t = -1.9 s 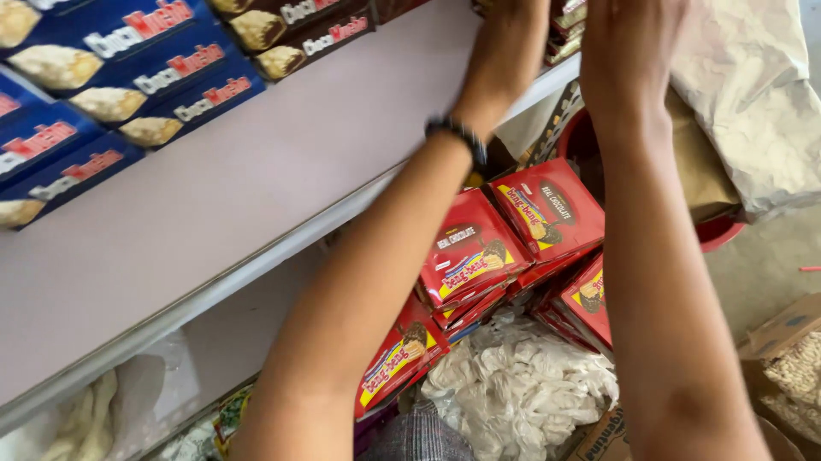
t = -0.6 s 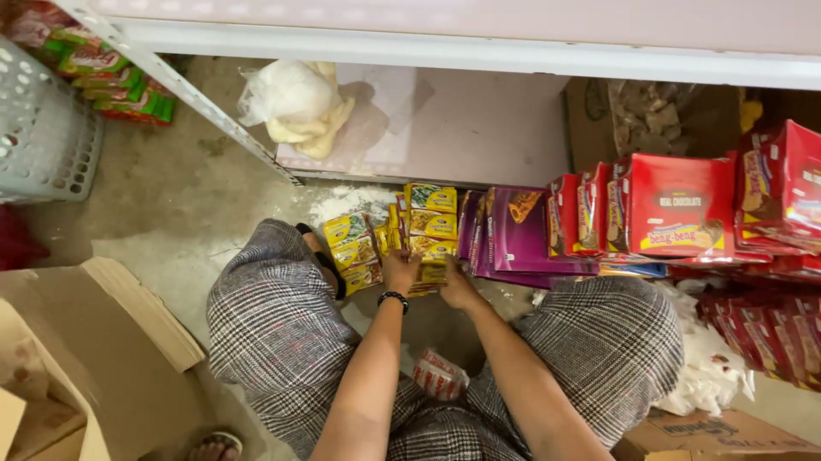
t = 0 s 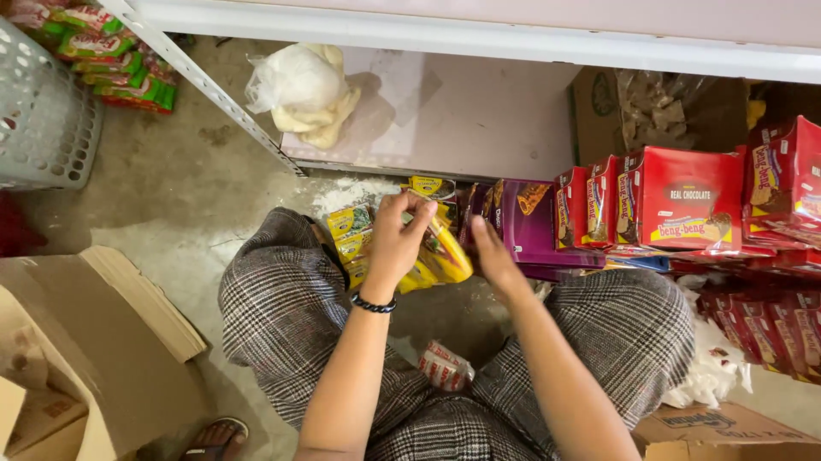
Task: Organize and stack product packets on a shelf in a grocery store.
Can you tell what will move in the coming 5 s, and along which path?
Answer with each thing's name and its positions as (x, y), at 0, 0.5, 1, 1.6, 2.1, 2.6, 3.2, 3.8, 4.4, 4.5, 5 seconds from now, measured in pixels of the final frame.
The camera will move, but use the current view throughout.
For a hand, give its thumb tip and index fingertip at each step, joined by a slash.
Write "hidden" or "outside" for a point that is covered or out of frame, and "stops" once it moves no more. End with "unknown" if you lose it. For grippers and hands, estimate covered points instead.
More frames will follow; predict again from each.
yellow oyster sauce sachet strip: (434, 252) (468, 259) (497, 250) (567, 273) (491, 235) (480, 240) (450, 234) (445, 229) (388, 226) (385, 226) (473, 245)
left hand: (432, 207)/(422, 212) (426, 276)/(456, 273) (540, 323)/(544, 275) (489, 336)/(516, 267) (413, 199)/(427, 181) (409, 201)/(418, 180) (366, 197)/(404, 176) (410, 207)/(409, 187) (336, 200)/(320, 174) (321, 198)/(300, 175) (424, 216)/(424, 194)
right hand: (475, 222)/(471, 216) (506, 258)/(501, 191) (560, 235)/(535, 237) (648, 249)/(621, 224) (571, 237)/(563, 238) (533, 242)/(518, 227) (489, 249)/(487, 227) (478, 238)/(476, 235) (472, 297)/(470, 280) (487, 301)/(482, 282) (514, 259)/(513, 232)

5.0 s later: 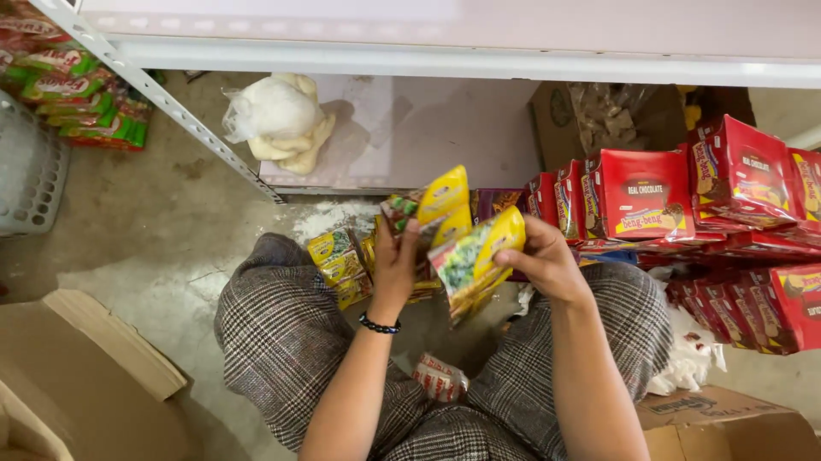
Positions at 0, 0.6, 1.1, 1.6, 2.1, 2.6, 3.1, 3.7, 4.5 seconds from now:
yellow oyster sauce sachet strip: (459, 246) (453, 234) (452, 239) (378, 236) (444, 237) (456, 237) (461, 243) (567, 230) outside
left hand: (410, 221)/(409, 201) (445, 234)/(432, 213) (439, 230)/(427, 211) (312, 208)/(302, 195) (390, 215)/(374, 194) (405, 230)/(413, 217) (439, 236)/(424, 212) (538, 201)/(533, 186) (814, 117)/(803, 122)
right hand: (499, 256)/(496, 231) (467, 224)/(491, 196) (471, 212)/(484, 227) (471, 293)/(471, 277) (514, 265)/(503, 238) (477, 216)/(496, 186) (486, 212)/(495, 203) (620, 273)/(650, 214) (766, 239)/outside

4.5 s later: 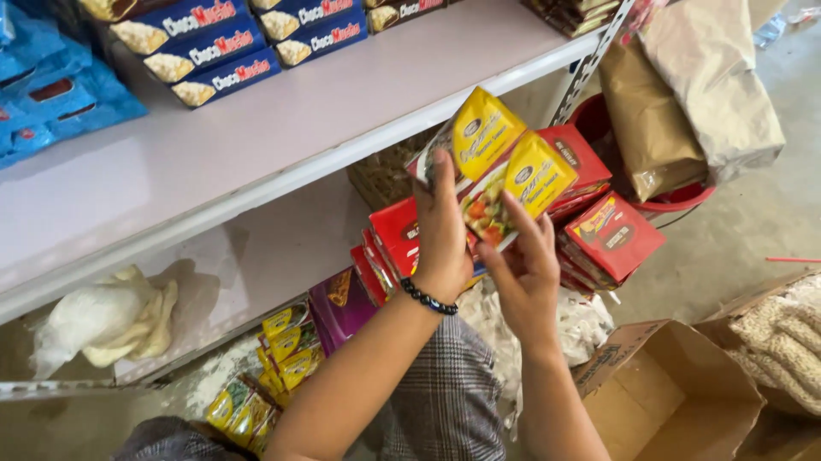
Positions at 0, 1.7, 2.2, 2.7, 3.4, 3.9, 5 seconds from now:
yellow oyster sauce sachet strip: (293, 346) (293, 346) (293, 346) (293, 346) (301, 352) (300, 358) (265, 440)

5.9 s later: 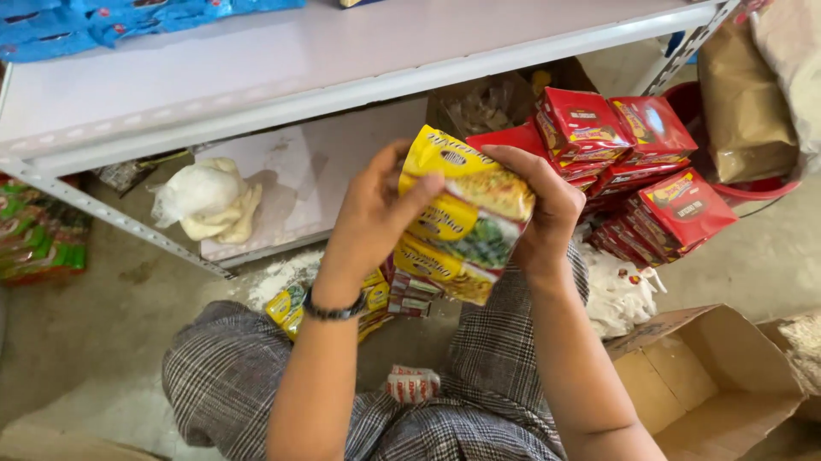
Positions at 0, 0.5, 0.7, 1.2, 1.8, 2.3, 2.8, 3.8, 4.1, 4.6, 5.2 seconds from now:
yellow oyster sauce sachet strip: (459, 215) (420, 198) (416, 202) (414, 217) (440, 205) (338, 217) (398, 252) (417, 249) (405, 248) (350, 254) (419, 246)
left hand: (431, 175)/(433, 159) (452, 278)/(404, 206) (431, 286)/(394, 213) (397, 231)/(393, 205) (437, 226)/(432, 199) (279, 174)/(269, 154) (359, 229)/(365, 215) (408, 257)/(405, 237) (395, 251)/(394, 234) (292, 227)/(286, 217) (388, 248)/(390, 228)
right hand: (485, 186)/(498, 155) (433, 218)/(428, 164) (430, 252)/(407, 169) (469, 207)/(476, 163) (472, 166)/(471, 166) (433, 317)/(421, 302) (454, 278)/(453, 265) (436, 228)/(445, 201) (430, 219)/(432, 214) (445, 319)/(447, 302) (431, 214)/(451, 197)

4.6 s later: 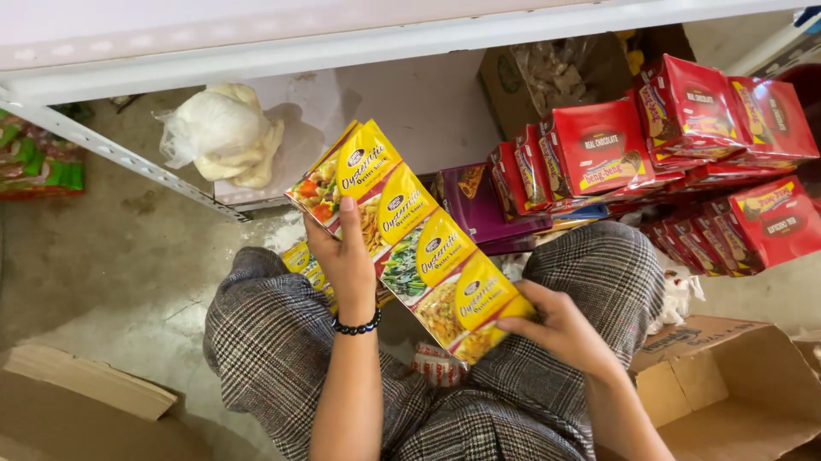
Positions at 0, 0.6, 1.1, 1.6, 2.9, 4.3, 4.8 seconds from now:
yellow oyster sauce sachet strip: (410, 243) (502, 249) (484, 244) (529, 261) (782, 82) outside outside
left hand: (347, 202)/(335, 187) (448, 237)/(449, 212) (457, 239)/(453, 215) (502, 246)/(510, 229) (748, 41)/(701, 45) outside outside
right hand: (500, 324)/(502, 303) (525, 214)/(553, 197) (522, 200)/(541, 181) (575, 234)/(575, 223) (733, 166)/(797, 115) outside (787, 6)/outside

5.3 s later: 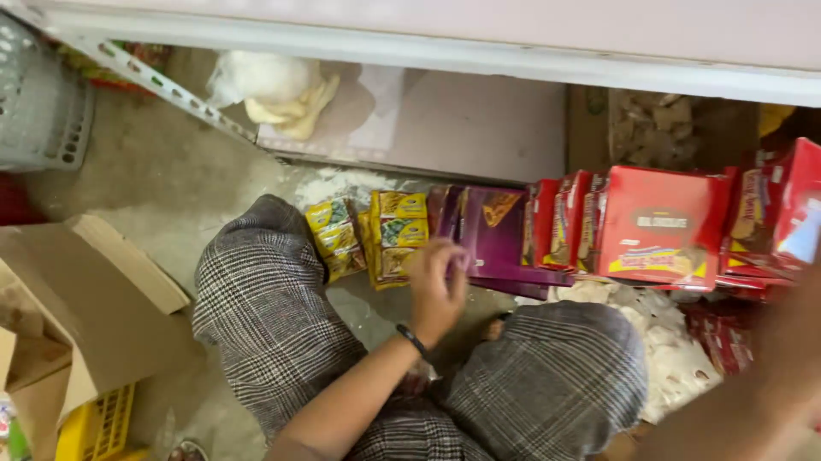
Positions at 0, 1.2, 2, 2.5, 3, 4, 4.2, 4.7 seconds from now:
yellow oyster sauce sachet strip: (402, 236) (389, 234) (473, 281) (508, 226) (402, 215) (366, 199) (335, 191) (379, 217)
left hand: (460, 265)/(461, 252) (387, 225)/(379, 226) (439, 365)/(455, 325) (421, 215)/(439, 179) (323, 162)/(346, 134) (299, 164)/(311, 137) (251, 160)/(256, 133) (309, 168)/(316, 141)

